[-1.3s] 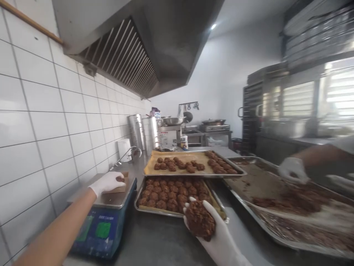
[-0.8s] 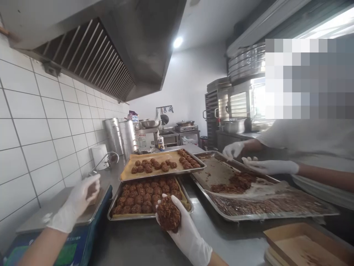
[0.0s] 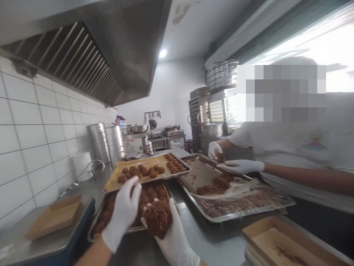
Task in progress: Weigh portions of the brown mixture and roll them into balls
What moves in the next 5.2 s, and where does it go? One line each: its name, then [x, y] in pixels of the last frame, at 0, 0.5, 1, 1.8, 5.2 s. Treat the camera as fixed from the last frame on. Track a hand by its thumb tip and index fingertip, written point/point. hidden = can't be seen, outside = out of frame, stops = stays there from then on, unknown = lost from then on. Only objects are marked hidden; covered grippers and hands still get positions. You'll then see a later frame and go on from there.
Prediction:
large lump of brown mixture: [158, 217] [157, 222] [156, 224] [154, 227] [156, 217]
small brown mixture ball: hidden hidden hidden [141, 217] [58, 209]
left hand: [137, 184]/[138, 178] [162, 225]/[156, 205] [159, 217]/[156, 227] [147, 205]/[146, 214] [65, 205]/[61, 204]
right hand: [169, 199]/[159, 196] [162, 202]/[150, 204] [155, 211]/[152, 211] [150, 215]/[151, 206] [152, 206]/[152, 197]

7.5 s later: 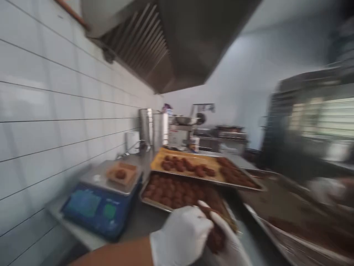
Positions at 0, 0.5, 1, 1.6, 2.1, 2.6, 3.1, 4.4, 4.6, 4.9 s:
large lump of brown mixture: [215, 235] [208, 228] [202, 222] [205, 223] [207, 227] [208, 227] [221, 223] [207, 229] [212, 223] [211, 228]
small brown mixture ball: [120, 174] [120, 174] [119, 172] [119, 166] [141, 181] [167, 198] hidden hidden hidden [196, 215]
left hand: [206, 232]/[210, 236] [197, 221]/[205, 215] [120, 175]/[124, 168] [127, 156]/[124, 163] [169, 196]/[162, 215] [178, 185]/[173, 199] [207, 192]/[210, 190] [209, 217]/[207, 217] [200, 205]/[204, 202] [202, 208]/[201, 212]

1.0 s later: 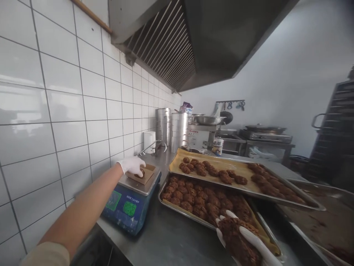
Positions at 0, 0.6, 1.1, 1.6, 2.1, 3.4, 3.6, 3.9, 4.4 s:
large lump of brown mixture: [238, 240] [243, 243] [246, 248] [248, 248] [267, 248] [247, 251] [254, 245] [252, 251] [247, 247]
small brown mixture ball: [140, 172] [141, 166] [163, 183] [193, 206] hidden hidden hidden [230, 230] [179, 179]
left hand: [141, 176]/[145, 169] [149, 157]/[146, 164] [195, 203]/[188, 223] [205, 193]/[200, 208] [246, 207]/[248, 204] [249, 237]/[247, 236] [234, 220]/[241, 217] [239, 224]/[237, 229] [183, 169]/[181, 172]
right hand: [237, 226]/[235, 213] [243, 227]/[240, 214] [251, 231]/[241, 218] [252, 231]/[243, 221] [290, 236]/[260, 219] [245, 232]/[233, 225] [244, 235]/[244, 223] [241, 239]/[239, 225] [249, 238]/[243, 227]

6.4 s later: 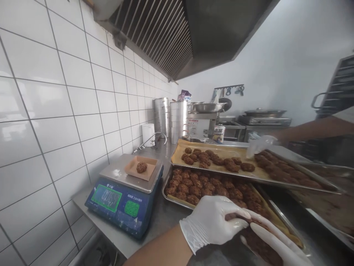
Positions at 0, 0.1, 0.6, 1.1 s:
large lump of brown mixture: [262, 242] [265, 243] [266, 245] [272, 247]

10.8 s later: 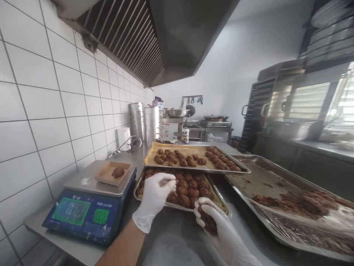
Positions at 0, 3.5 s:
large lump of brown mixture: [209, 219] [207, 208]
right hand: [199, 202]/[200, 203] [216, 201]/[209, 195]

